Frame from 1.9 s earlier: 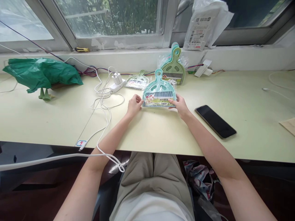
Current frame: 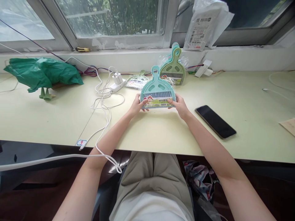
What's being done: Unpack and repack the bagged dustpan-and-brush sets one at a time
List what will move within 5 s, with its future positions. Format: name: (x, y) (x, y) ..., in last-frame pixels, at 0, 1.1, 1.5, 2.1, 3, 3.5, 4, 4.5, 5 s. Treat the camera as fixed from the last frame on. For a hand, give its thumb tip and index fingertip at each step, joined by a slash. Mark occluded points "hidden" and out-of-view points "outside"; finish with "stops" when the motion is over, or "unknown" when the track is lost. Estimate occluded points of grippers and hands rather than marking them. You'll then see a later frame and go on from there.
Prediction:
bagged teal dustpan-and-brush set: (157, 92) (158, 92) (158, 93) (158, 93) (159, 93) (158, 93) (157, 92) (158, 93) (170, 86)
left hand: (148, 99)/(144, 98) (149, 102)/(145, 97) (153, 103)/(146, 99) (151, 103)/(146, 99) (152, 104)/(146, 99) (148, 103)/(145, 98) (152, 103)/(144, 98) (150, 102)/(144, 99) (145, 100)/(144, 94)

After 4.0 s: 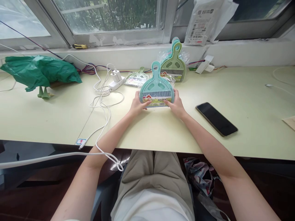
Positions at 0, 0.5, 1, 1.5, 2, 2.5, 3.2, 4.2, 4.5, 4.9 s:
bagged teal dustpan-and-brush set: (157, 90) (158, 91) (170, 83) (172, 71) stops
light green dustpan: (137, 78) (137, 78) (137, 78) (137, 78) (137, 78) (137, 78) (136, 79) (152, 99) (152, 97) (150, 93)
green hand brush with gray bristles: (137, 79) (137, 79) (137, 79) (137, 79) (137, 79) (137, 79) (136, 79) (152, 100) (153, 97) (150, 94)
clear plastic bag: (136, 79) (136, 79) (136, 79) (136, 79) (136, 79) (136, 79) (135, 80) (153, 101) (153, 99) (151, 96)
colorful paper label: (136, 82) (136, 82) (136, 82) (136, 82) (136, 82) (136, 82) (134, 83) (154, 106) (155, 103) (153, 99)
left hand: (152, 101)/(144, 96) (150, 100)/(144, 97) (145, 98)/(143, 92) (142, 100)/(145, 100) (142, 100)/(145, 101) (141, 99)/(144, 101) (138, 97)/(140, 98) (140, 93)/(138, 90) (145, 98)/(145, 98) (142, 95)/(142, 93)

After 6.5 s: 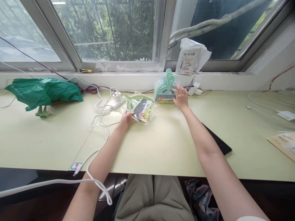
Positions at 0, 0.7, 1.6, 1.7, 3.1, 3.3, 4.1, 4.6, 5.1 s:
light green dustpan: (141, 107) (141, 108) (141, 108) (141, 108) (141, 108) (141, 108) (146, 109) (156, 116) (157, 119)
green hand brush with gray bristles: (140, 108) (140, 110) (140, 110) (140, 110) (140, 110) (140, 110) (146, 110) (156, 116) (158, 119)
clear plastic bag: (143, 109) (143, 110) (142, 110) (142, 110) (143, 110) (142, 110) (149, 112) (156, 117) (149, 118)
colorful paper label: (146, 111) (147, 113) (146, 113) (146, 112) (146, 113) (146, 112) (152, 114) (162, 121) (164, 122)
left hand: (135, 113)/(134, 109) (136, 113)/(134, 109) (136, 113)/(134, 109) (136, 113)/(134, 109) (137, 113)/(134, 109) (137, 113)/(135, 109) (141, 115)/(139, 107) (144, 118)/(148, 117) (138, 114)/(139, 117)
right hand: (174, 97)/(172, 90) (171, 99)/(170, 90) (164, 102)/(162, 92) (165, 101)/(164, 91) (165, 98)/(164, 90) (165, 99)/(164, 90) (159, 114)/(158, 115) (163, 117)/(167, 115) (165, 117)/(168, 113)

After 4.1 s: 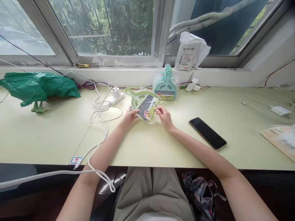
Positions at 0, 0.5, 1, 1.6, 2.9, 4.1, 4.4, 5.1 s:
light green dustpan: (145, 104) (154, 110) (155, 114) (156, 111) (154, 125) (155, 130) (150, 127) (147, 127)
green hand brush with gray bristles: (145, 105) (154, 110) (155, 114) (157, 111) (154, 126) (182, 120) (174, 126) (174, 125)
clear plastic bag: (147, 107) (156, 114) (149, 114) (140, 113) (136, 109) stops
colorful paper label: (151, 109) (160, 115) (162, 117) (164, 115) (191, 108) stops
left hand: (139, 111)/(137, 103) (143, 113)/(146, 113) (136, 110)/(137, 113) (133, 106)/(134, 107) (150, 117)/(151, 120) (149, 118)/(149, 121) (144, 116)/(145, 118) (136, 109)/(137, 113)
right hand: (158, 110)/(157, 110) (162, 113)/(165, 111) (164, 113)/(166, 109) (165, 112)/(167, 109) (161, 115)/(160, 118) (173, 106)/(174, 116) (173, 114)/(175, 118) (180, 107)/(178, 114)

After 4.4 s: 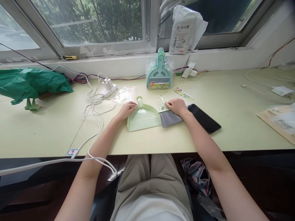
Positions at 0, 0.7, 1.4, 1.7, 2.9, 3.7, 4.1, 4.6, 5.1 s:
light green dustpan: (143, 117) (141, 117) (141, 117) (141, 117) (158, 116) (157, 117) (159, 117) stops
green hand brush with gray bristles: (168, 114) (168, 113) (168, 113) (166, 114) (159, 116) (158, 118) (159, 117) stops
left hand: (137, 107)/(139, 108) (128, 99)/(130, 104) (125, 100)/(126, 107) (134, 106)/(130, 109) (147, 116)/(145, 118) (140, 113)/(143, 112) (141, 114)/(145, 112) stops
right hand: (167, 102)/(169, 107) (174, 95)/(173, 102) (175, 95)/(174, 103) (162, 106)/(167, 108) (152, 110)/(154, 111) (150, 114)/(151, 113) (151, 114)/(153, 113) stops

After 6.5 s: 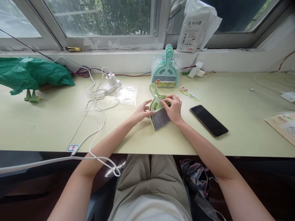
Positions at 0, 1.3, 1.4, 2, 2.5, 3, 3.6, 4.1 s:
light green dustpan: (159, 110) (149, 101) (148, 101) (148, 101) (150, 100) (151, 99) (151, 98) (154, 98)
green hand brush with gray bristles: (159, 112) (149, 103) (148, 102) (149, 102) (150, 101) (151, 99) (151, 98) (154, 98)
colorful paper label: (189, 94) (170, 104) (170, 104) (163, 105) (155, 107) (156, 102) (156, 102) (159, 101)
left hand: (156, 112)/(154, 101) (141, 100)/(140, 96) (140, 100)/(139, 96) (144, 103)/(142, 97) (150, 109)/(146, 96) (149, 109)/(144, 93) (148, 107)/(144, 94) (131, 96)/(130, 88)
right hand: (162, 100)/(162, 102) (175, 102)/(171, 101) (171, 103)/(171, 98) unknown

